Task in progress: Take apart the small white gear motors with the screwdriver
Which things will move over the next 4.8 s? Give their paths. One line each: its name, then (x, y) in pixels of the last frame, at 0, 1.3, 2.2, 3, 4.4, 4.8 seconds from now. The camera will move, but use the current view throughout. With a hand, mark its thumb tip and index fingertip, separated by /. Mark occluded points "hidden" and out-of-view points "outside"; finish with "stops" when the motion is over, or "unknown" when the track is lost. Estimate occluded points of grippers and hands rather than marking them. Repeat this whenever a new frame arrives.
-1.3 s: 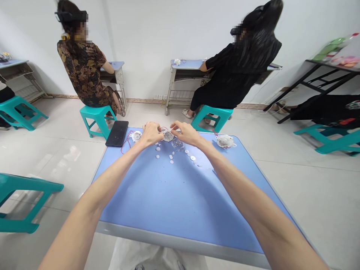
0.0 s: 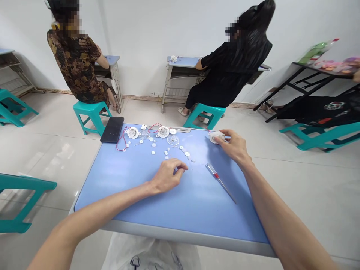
closed white gear motor with wires: (217, 137) (230, 161) (213, 178) (207, 176) (203, 174) (203, 175)
screwdriver with clear and red handle: (219, 181) (219, 181) (219, 181) (219, 181) (220, 175) (229, 178)
left hand: (181, 170)/(188, 173) (226, 177)/(215, 142) (222, 195)/(214, 169) (210, 188)/(207, 170) (208, 186)/(205, 168) (206, 186)/(204, 169)
right hand: (215, 137)/(217, 133) (234, 162)/(229, 155) (216, 178)/(210, 170) (210, 184)/(201, 170) (216, 169)/(220, 169) (221, 163)/(222, 166)

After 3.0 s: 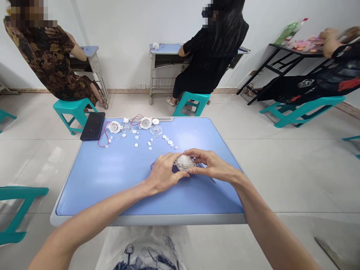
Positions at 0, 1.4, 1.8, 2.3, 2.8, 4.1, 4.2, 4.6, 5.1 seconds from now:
closed white gear motor with wires: (185, 163) (182, 162) (182, 163) (180, 163) (180, 164) (168, 165) stops
screwdriver with clear and red handle: (206, 170) (198, 161) (206, 162) (209, 140) (211, 143) (190, 147) (190, 146) (189, 147) (187, 147)
left hand: (189, 174)/(186, 157) (187, 173)/(184, 156) (185, 172)/(183, 157) (186, 173)/(182, 157) (186, 174)/(182, 158) (173, 176)/(171, 158) stops
right hand: (187, 170)/(180, 158) (194, 155)/(199, 155) (198, 149)/(200, 152) (218, 130)/(214, 131) (221, 133)/(217, 136) (192, 143)/(200, 141) (192, 143)/(199, 141) (190, 144)/(198, 141) (185, 144)/(193, 139)

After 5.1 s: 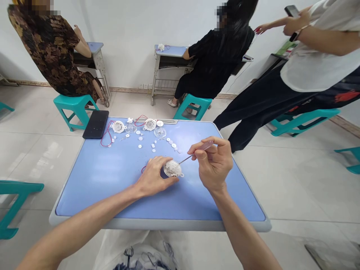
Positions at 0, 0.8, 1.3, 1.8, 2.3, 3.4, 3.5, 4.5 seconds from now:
right hand: (194, 149)/(203, 144) (188, 151)/(196, 140) (192, 150)/(196, 140) (197, 151)/(203, 135) (191, 150)/(197, 140) (195, 151)/(204, 142) (197, 151)/(203, 141) (199, 152)/(205, 134)

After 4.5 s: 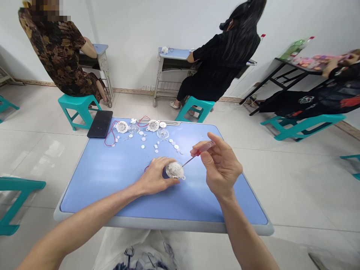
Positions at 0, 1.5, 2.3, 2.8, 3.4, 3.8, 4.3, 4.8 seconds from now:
screwdriver with clear and red handle: (199, 154) (199, 171) (201, 176) stops
right hand: (202, 152)/(210, 135) (193, 157)/(191, 152) (182, 165)/(180, 167) stops

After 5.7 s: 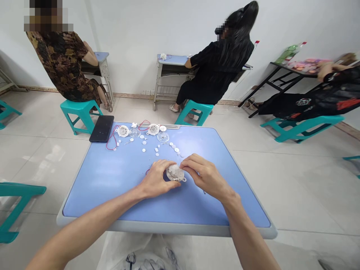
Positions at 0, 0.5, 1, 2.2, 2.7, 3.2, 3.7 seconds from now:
tiny metal screw: hidden hidden (182, 166) (192, 137) stops
right hand: (185, 166)/(179, 170) (183, 167)/(180, 168) (185, 167)/(181, 170) (196, 138)/(191, 139) (196, 139)/(192, 137) (197, 139)/(193, 137) (195, 143)/(191, 140)

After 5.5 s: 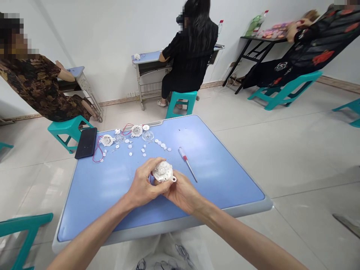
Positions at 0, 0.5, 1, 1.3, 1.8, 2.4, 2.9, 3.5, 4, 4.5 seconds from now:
small white plastic output wheel: hidden hidden hidden hidden hidden (172, 166) (179, 130) (178, 123) stops
left hand: (169, 180)/(168, 163) (168, 178)/(166, 161) (169, 181)/(167, 162) (169, 180)/(168, 163) (165, 175)/(161, 157) (167, 174)/(162, 161) (169, 178)/(163, 161) (171, 180)/(165, 164) stops
right hand: (161, 170)/(161, 172) (162, 168)/(160, 169) (161, 170)/(160, 172) (163, 167)/(161, 171) (168, 166)/(164, 165) (169, 168)/(166, 166) (176, 131)/(179, 129) (177, 126)/(174, 123) (176, 127)/(172, 123) (175, 124)/(173, 120)

